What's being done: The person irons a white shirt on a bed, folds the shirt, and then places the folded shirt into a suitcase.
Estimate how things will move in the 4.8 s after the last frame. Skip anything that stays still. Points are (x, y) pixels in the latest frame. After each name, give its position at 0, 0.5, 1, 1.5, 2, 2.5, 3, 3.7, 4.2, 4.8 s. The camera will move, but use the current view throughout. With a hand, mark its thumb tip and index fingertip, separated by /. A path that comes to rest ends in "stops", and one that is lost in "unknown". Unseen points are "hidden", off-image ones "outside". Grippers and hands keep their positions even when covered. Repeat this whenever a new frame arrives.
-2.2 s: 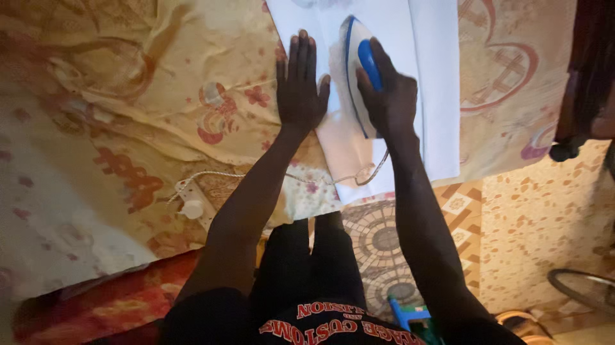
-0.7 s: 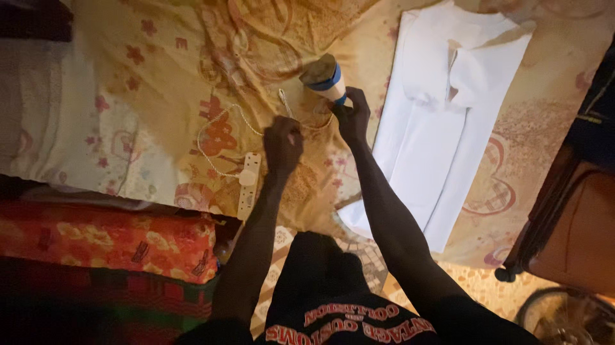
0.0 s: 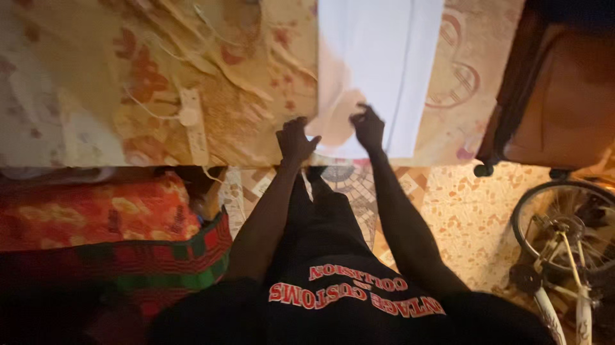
white shirt: (377, 62) (375, 102) (374, 100) (375, 58) (375, 30) (377, 18) (375, 14) (370, 48) (371, 85) (371, 100)
left hand: (318, 138)/(305, 122) (343, 171)/(342, 158) (333, 172)/(330, 157) (333, 158)/(329, 146) (348, 56)/(343, 45) outside outside (325, 124)/(314, 123) (323, 159)/(326, 150) (326, 161)/(335, 145)
right hand: (351, 116)/(357, 104) (361, 162)/(365, 150) (382, 163)/(387, 151) (387, 151)/(387, 148) (394, 60)/(397, 58) outside outside (411, 111)/(420, 110) (408, 151)/(417, 150) (414, 159)/(409, 146)

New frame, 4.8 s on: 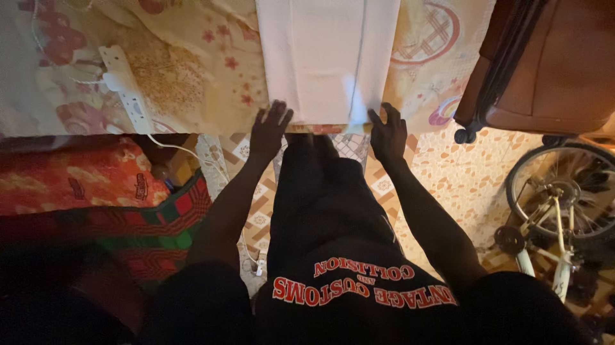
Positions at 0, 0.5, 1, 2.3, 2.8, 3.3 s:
white shirt: (327, 56) (327, 52) (328, 55) (328, 33) (328, 21) (327, 21)
left hand: (279, 129)/(289, 111) (283, 128)/(286, 113) (280, 130)/(284, 114) (279, 65)/(270, 55) (305, 71)/(285, 42) (302, 73)/(284, 44)
right hand: (376, 128)/(370, 112) (374, 130)/(369, 112) (373, 129)/(369, 115) (377, 69)/(387, 55) (346, 72)/(374, 45) (348, 74)/(374, 45)

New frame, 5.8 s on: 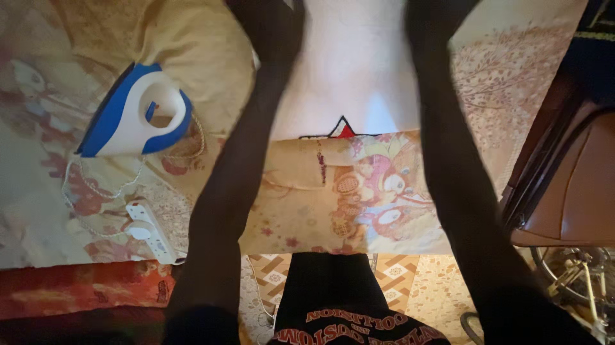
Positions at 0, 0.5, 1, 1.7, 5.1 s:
blue and white iron: (136, 113) (136, 113) (136, 113) (136, 113) (260, 47)
white shirt: hidden hidden (347, 76) (349, 106) (327, 59)

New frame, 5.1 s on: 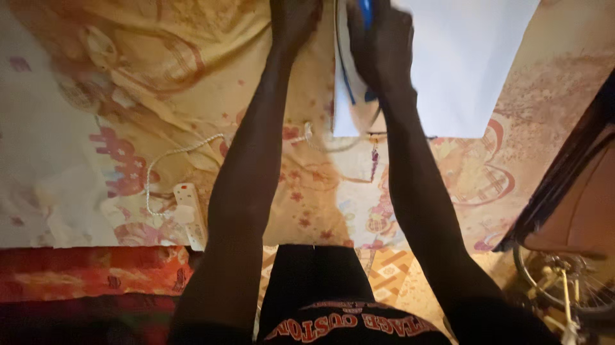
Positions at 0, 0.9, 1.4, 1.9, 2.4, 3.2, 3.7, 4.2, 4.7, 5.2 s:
blue and white iron: (359, 43) (362, 75) (413, 75) (416, 57) (419, 40) (428, 54) (441, 50) (450, 38) (445, 56) (443, 60)
right hand: outside (355, 59)/(373, 28) (418, 46)/(434, 24) unknown

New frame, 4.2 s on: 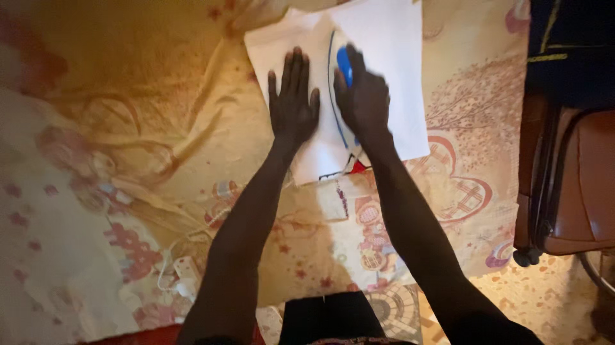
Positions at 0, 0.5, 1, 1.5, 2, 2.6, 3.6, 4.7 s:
blue and white iron: (348, 90) (351, 104) (351, 108) (356, 91) (367, 87) (377, 65) (400, 78) (409, 100)
left hand: (316, 91)/(303, 57) (316, 94)/(303, 58) (314, 92)/(300, 56) (315, 101)/(301, 66) (324, 82)/(313, 45) (337, 73)/(332, 35) (336, 70)/(330, 33) (367, 69)/(372, 33)
right hand: (338, 70)/(352, 45) (343, 80)/(356, 56) (341, 93)/(355, 69) (346, 80)/(360, 58) (359, 69)/(374, 42) (367, 48)/(384, 21) (392, 61)/(414, 34) (403, 83)/(424, 62)

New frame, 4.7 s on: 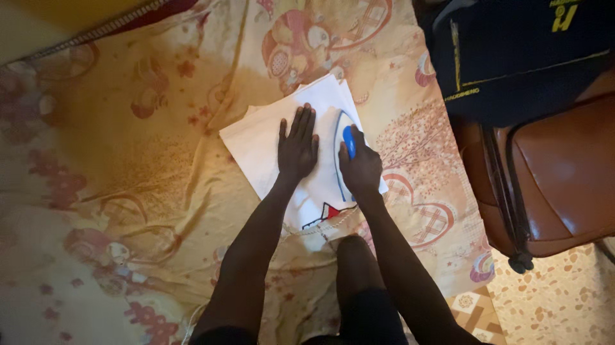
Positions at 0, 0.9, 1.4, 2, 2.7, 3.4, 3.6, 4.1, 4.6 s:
blue and white iron: (350, 156) (357, 172) (349, 199) (323, 212) (295, 234) (287, 228) (292, 236) (284, 236) (294, 239)
left hand: (315, 137)/(311, 111) (315, 137)/(311, 110) (314, 138)/(310, 113) (297, 229)/(272, 209) (288, 236)/(276, 235) (286, 239)/(279, 239) (284, 235)/(277, 234) (275, 235)/(276, 237) (275, 234)/(276, 235)
right hand: (342, 145)/(353, 127) (349, 162)/(359, 144) (340, 189)/(347, 170) (315, 204)/(323, 185) (286, 228)/(291, 208) (277, 223)/(282, 203) (279, 228)/(284, 208) (274, 234)/(276, 213) (284, 235)/(289, 215)

